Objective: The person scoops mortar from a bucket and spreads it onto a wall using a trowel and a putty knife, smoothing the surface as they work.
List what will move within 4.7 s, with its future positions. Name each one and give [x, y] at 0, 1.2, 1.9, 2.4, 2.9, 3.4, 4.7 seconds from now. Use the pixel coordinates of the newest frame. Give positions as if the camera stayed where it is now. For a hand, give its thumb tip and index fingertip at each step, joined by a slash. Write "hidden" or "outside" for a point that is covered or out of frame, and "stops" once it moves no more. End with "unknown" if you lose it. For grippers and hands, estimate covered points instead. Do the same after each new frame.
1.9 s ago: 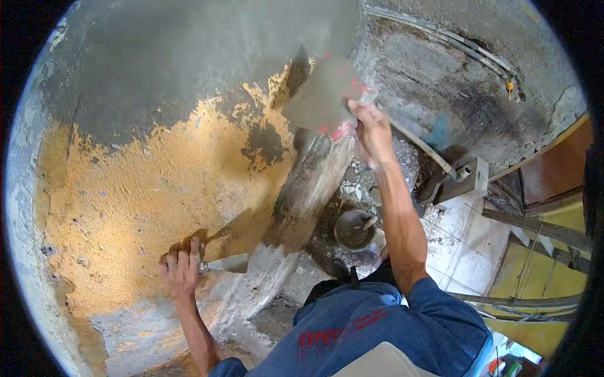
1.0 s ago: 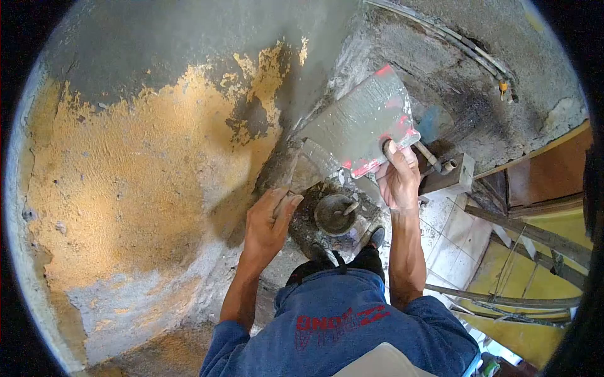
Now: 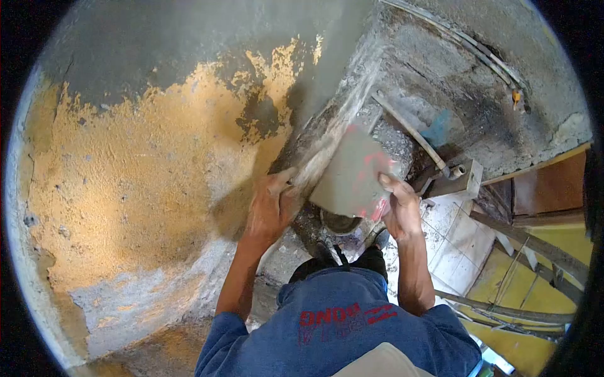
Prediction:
wide red plastic spreader coated in mortar: [355, 176] [328, 61] [309, 59] [345, 68] [361, 31] [285, 199] [354, 275]
small metal putty knife: [304, 172] [255, 228] [261, 227] [265, 244] [297, 269] [357, 313] [349, 300]
left hand: [290, 190]/[288, 172] [253, 243]/[249, 230] [264, 242]/[261, 231] [271, 260]/[264, 250] [317, 280]/[309, 277] [361, 303]/[359, 304] [357, 287]/[355, 286]
right hand: [385, 177]/[375, 171] [336, 59]/[335, 70] [323, 62]/[325, 68] [344, 69]/[347, 73] [353, 47]/[353, 41] [306, 205]/[294, 193] [367, 219]/[361, 212]

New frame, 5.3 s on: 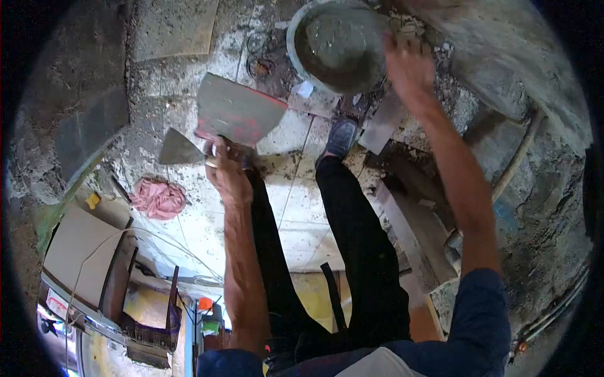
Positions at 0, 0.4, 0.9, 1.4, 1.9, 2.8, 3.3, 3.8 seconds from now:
wide red plastic spreader coated in mortar: [236, 111] [244, 107] [269, 103] [273, 88] [302, 70] [344, 62] [367, 53] hidden
small metal putty knife: [187, 152] [187, 136] [211, 124] [215, 105] [241, 75] [266, 50] [278, 63] hidden
mason's trowel with wooden handle: [363, 42] [355, 38] [351, 58] [346, 60] [372, 54] [394, 76] [398, 41] [398, 41]
left hand: [220, 141]/[218, 136] [222, 133]/[223, 130] [246, 124]/[249, 123] [250, 107]/[251, 107] [280, 85]/[274, 83] [310, 71]/[311, 64] [335, 81]/[328, 77] unknown
right hand: [393, 52]/[391, 39] [372, 62]/[373, 49] [361, 78]/[363, 60] [371, 78]/[371, 61] [387, 99]/[396, 78] [392, 105]/[402, 91] [385, 109]/[391, 87] unknown

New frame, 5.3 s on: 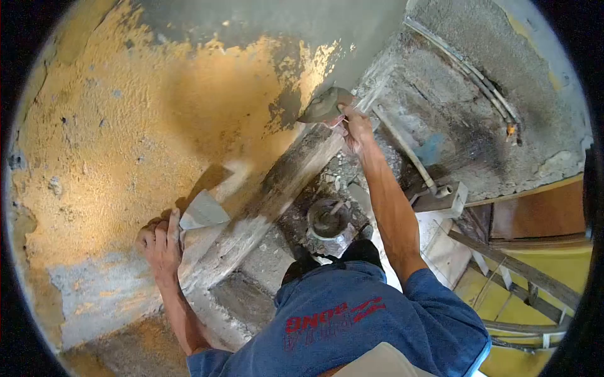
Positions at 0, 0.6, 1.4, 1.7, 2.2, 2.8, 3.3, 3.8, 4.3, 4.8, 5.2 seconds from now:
wide red plastic spreader coated in mortar: [326, 107] [320, 79] [323, 30] [368, 70] [346, 33] [374, 65] [357, 48] [355, 73] [314, 56] [337, 118] [319, 67]
small metal putty knife: [198, 215] [205, 220] [207, 216] [205, 218] [203, 214] [202, 217] [203, 216] [197, 229] [190, 223] stops
right hand: [343, 107]/[338, 106] [337, 73]/[331, 76] [365, 20]/[354, 23] [393, 70]/[385, 68] [351, 19]/[350, 24] [385, 67]/[382, 69] [362, 47]/[357, 49] [374, 76]/[369, 74] [315, 60]/[310, 65] [346, 114]/[341, 113] [328, 66]/[323, 69]

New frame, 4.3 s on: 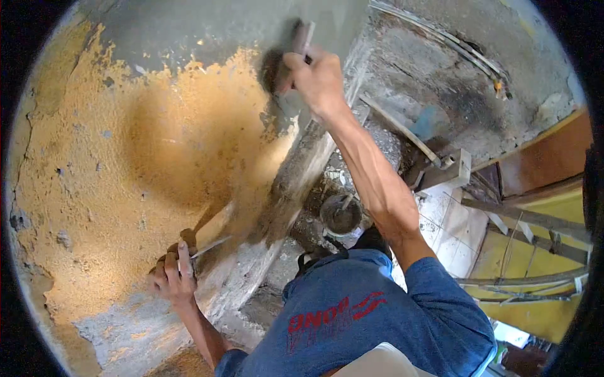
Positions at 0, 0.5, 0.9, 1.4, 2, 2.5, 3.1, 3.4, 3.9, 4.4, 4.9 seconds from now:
wide red plastic spreader coated in mortar: [293, 57] [328, 113] [300, 66] [325, 133] [308, 95] [304, 129] [351, 69] [317, 47] [352, 57] [322, 42] [315, 103]
small metal putty knife: [208, 248] [207, 249] [206, 248] [207, 249] [204, 253] [205, 252] [206, 253] [190, 250] [178, 216] [176, 205] [180, 201]
left hand: [184, 256]/[179, 243] [187, 256]/[180, 244] [185, 254]/[179, 244] [188, 253]/[182, 244] [187, 250]/[181, 243] [189, 250]/[182, 242] [178, 257]/[179, 245] [175, 252]/[172, 238] [143, 224]/[153, 200] [146, 213]/[150, 191] [150, 215]/[152, 191]
right hand: [294, 61]/[291, 66] [336, 108]/[331, 108] [308, 63]/[305, 67] [334, 129]/[330, 128] [323, 97]/[318, 98] [311, 127]/[307, 128] [359, 72]/[353, 75] [313, 64]/[313, 67] [359, 60]/[357, 62] [322, 62]/[318, 59] [322, 125]/[327, 95]

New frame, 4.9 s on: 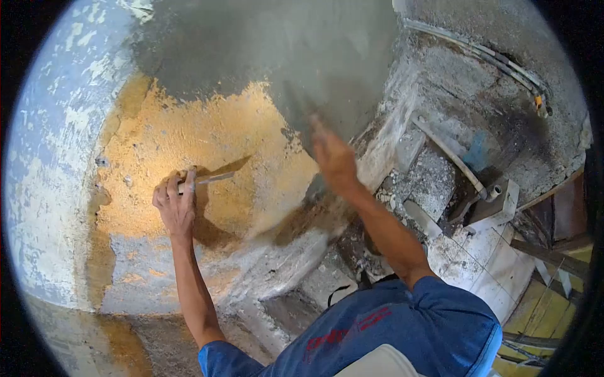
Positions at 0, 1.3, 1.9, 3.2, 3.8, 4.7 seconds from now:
wide red plastic spreader coated in mortar: [310, 121] [305, 110] [342, 96] [329, 104] [343, 91] [291, 135]
right hand: [317, 138]/[318, 114] [309, 133]/[312, 123] [342, 92]/[343, 96] [338, 115]/[340, 117] [348, 102]/[346, 101] [303, 151]/[304, 133]

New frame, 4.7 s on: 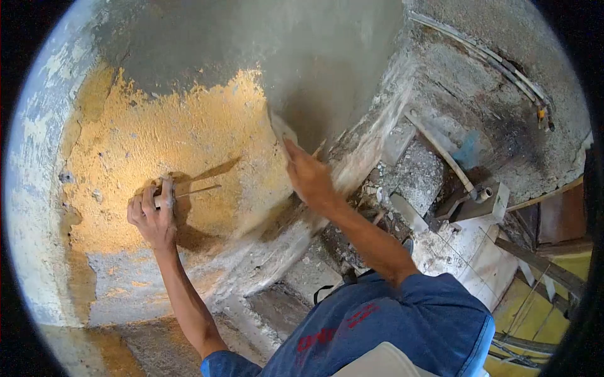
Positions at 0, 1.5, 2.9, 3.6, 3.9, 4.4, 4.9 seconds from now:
wide red plastic spreader coated in mortar: [283, 132] [328, 148] [307, 98] [381, 24] [301, 100] [304, 88] [309, 39]
right hand: [297, 151]/[298, 131] [338, 151]/[335, 158] [325, 116]/[330, 103] [378, 44]/[379, 40] [320, 108]/[321, 98] [314, 110]/[310, 96] [313, 75]/[308, 54]

